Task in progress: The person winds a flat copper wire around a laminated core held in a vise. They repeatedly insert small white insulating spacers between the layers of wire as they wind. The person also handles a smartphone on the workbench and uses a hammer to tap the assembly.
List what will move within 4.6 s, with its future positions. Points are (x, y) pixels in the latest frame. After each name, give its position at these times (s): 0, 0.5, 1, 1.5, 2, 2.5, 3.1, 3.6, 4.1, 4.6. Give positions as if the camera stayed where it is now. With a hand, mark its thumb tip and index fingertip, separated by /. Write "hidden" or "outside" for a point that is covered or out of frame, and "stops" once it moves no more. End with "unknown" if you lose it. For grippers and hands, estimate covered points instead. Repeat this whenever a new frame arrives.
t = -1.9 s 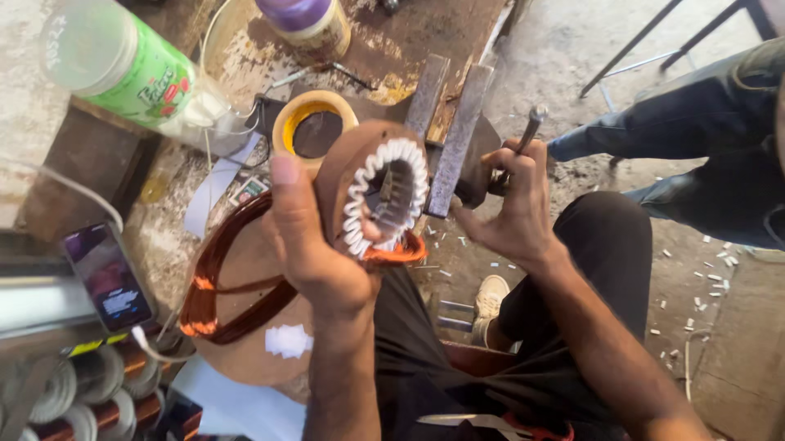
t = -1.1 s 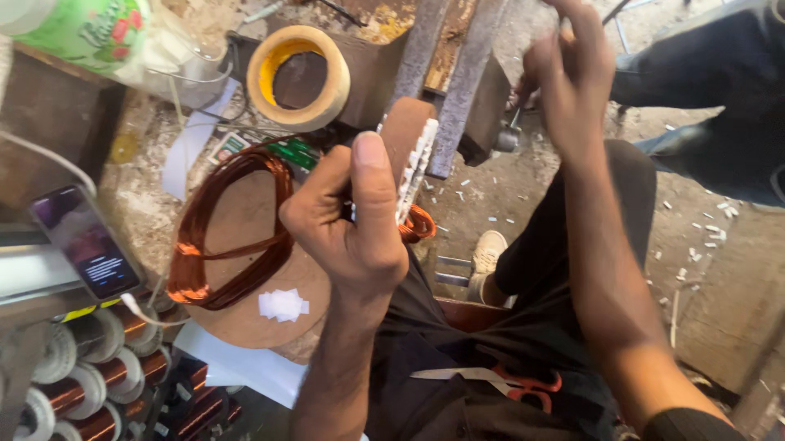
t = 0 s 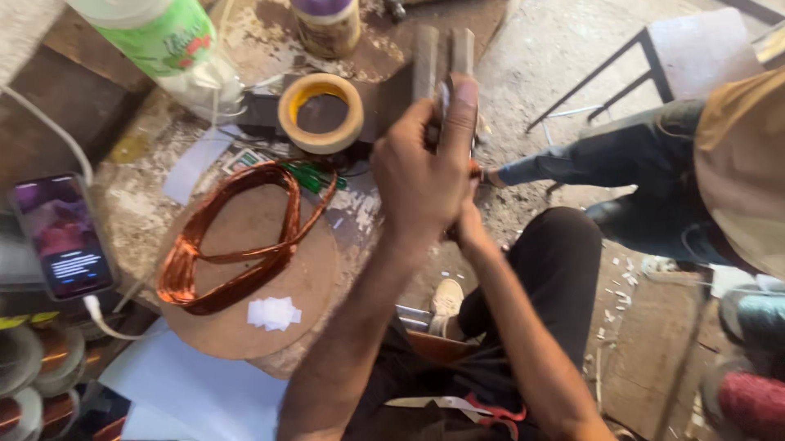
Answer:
round laminated stator core with white slot liners: (449, 120) (465, 111) stops
left hand: (459, 101)/(464, 135) (450, 154)/(436, 84) (444, 145)/(446, 100) (430, 155)/(390, 127) (465, 162)/(379, 118) (468, 158)/(410, 168) (428, 150)/(391, 134) (451, 149)/(421, 110) (106, 274)/(44, 270) (101, 278)/(43, 263)
right hand: (465, 177)/(441, 194) (501, 177)/(508, 148) (480, 183)/(496, 125) (480, 168)/(485, 143) (479, 158)/(487, 133) (473, 162)/(491, 145) (470, 154)/(484, 140) (470, 157)/(481, 140) (477, 220)/(497, 198) (401, 316)/(401, 249)

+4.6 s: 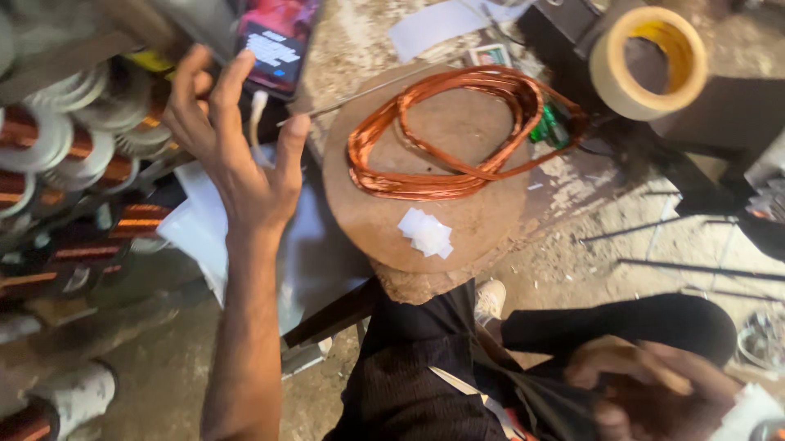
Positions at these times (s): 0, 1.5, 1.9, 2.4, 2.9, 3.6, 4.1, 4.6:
single copper wire coil loop: (485, 125) (565, 335) (624, 386) (720, 430) (678, 394) (705, 371) (716, 356) (730, 378)
left hand: (303, 123)/(259, 66) (548, 228)/(567, 204) (598, 224)/(590, 221) (771, 364)/(736, 337) unknown
right hand: (589, 387)/(653, 332) (589, 387)/(586, 381) outside outside outside outside (719, 337)/(783, 300) (771, 404)/outside

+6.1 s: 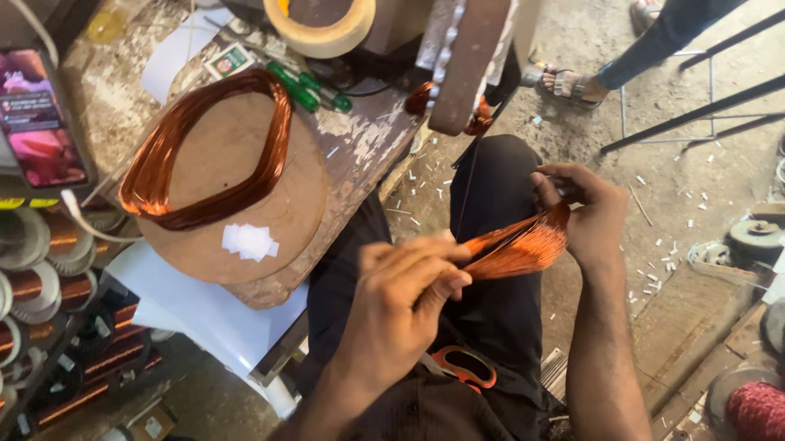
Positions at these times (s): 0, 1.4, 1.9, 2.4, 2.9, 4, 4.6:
single copper wire coil loop: (515, 245) (517, 243) (559, 228) (557, 238) (521, 235) (520, 177) (512, 203)
left hand: (466, 278)/(456, 279) (429, 227)/(439, 250) (411, 248)/(398, 219) (531, 223)/(467, 150) (465, 260)/(480, 243) (457, 186)/(465, 222) (409, 212)/(415, 216)
right hand: (537, 178)/(544, 170) (594, 251)/(588, 241) (680, 227)/(652, 251) (676, 241)/(647, 259) (620, 202)/(606, 223) (464, 256)/(498, 183) (492, 231)/(508, 190)

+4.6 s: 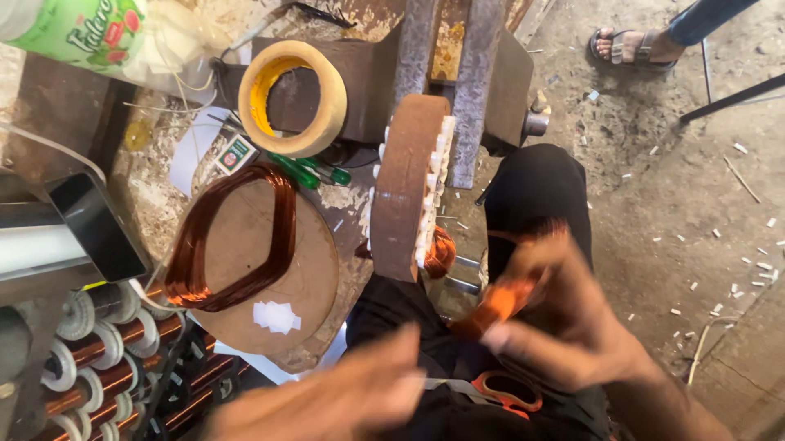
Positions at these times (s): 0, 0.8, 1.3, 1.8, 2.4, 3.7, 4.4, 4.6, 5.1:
single copper wire coil loop: (513, 284) (544, 178) (531, 230) (523, 282) (558, 284) (597, 246) (622, 253) (602, 257) (598, 253)
left hand: (388, 326)/(399, 322) (425, 220)/(461, 184) (406, 384)/(408, 361) (510, 326)/(473, 238) (489, 277)/(493, 250) (487, 340)/(482, 299) (500, 336)/(495, 301) (523, 321)/(514, 273) (568, 345)/(569, 275)
right hand: (491, 321)/(507, 269) (510, 233)/(537, 167) (535, 273)/(547, 201) (526, 315)/(536, 240) (685, 299)/(653, 252) (737, 259)/(717, 257) (754, 270)/(735, 268) (731, 279)/(707, 269) (711, 282)/(687, 265)

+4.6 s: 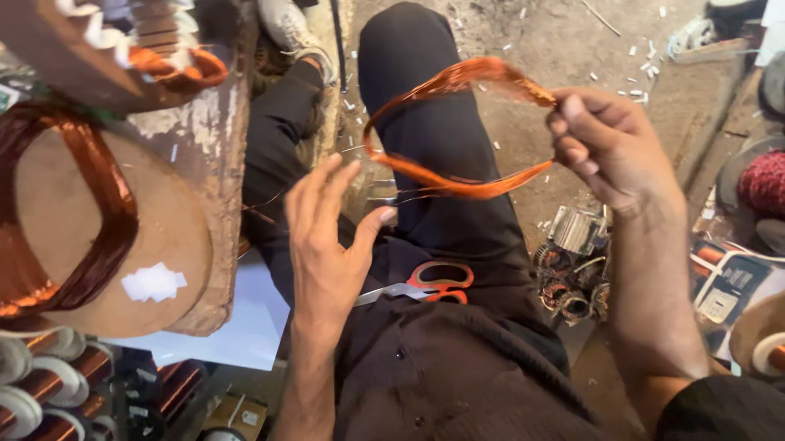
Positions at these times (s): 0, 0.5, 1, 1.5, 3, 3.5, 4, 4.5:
single copper wire coil loop: (464, 127) (455, 123) (459, 119) (463, 117) (530, 154) (486, 167) (441, 159) (503, 82)
left hand: (388, 213)/(356, 167) (434, 220)/(401, 146) (464, 251)/(451, 226) (416, 157)/(421, 137) (405, 139)/(385, 153) (368, 195)/(335, 198) (335, 216)/(233, 227) (440, 240)/(411, 246)
right hand: (574, 102)/(554, 100) (557, 111)/(537, 104) (577, 102)/(539, 98) (586, 102)/(533, 99) (661, 146)/(653, 141) (625, 120)/(622, 120) (608, 79)/(605, 94) (645, 63)/(643, 65)

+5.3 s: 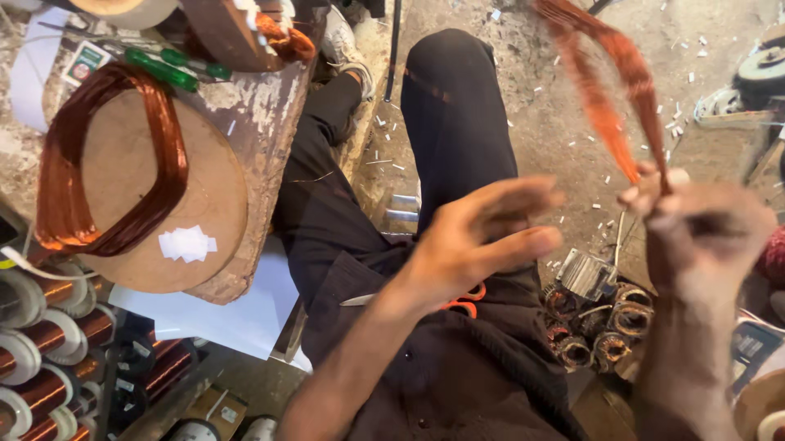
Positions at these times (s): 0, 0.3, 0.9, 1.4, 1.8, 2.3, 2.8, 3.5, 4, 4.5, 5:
single copper wire coil loop: (607, 86) (524, 201) (497, 199) (552, 171) (515, 177) (475, 163) (393, 156) (378, 110) (362, 142) outside outside
left hand: (540, 234)/(550, 185) (473, 151)/(492, 161) (393, 175)/(410, 218) (414, 168)/(443, 173) (524, 223)/(517, 101) (395, 226)/(407, 211) (292, 205)/(320, 230) (311, 164)/(337, 182) (231, 170)/(240, 131) (93, 45)/(115, 30) (175, 39)/(162, 0)
right hand: (661, 214)/(668, 209) (616, 280)/(582, 255) (549, 218)/(548, 166) (697, 165)/(684, 140) (604, 183)/(586, 174) (576, 100)/(570, 104) (467, 86)/(473, 64) (353, 202)/(335, 115) (353, 194)/(358, 135) (293, 45)/outside (288, 44)/(298, 5)

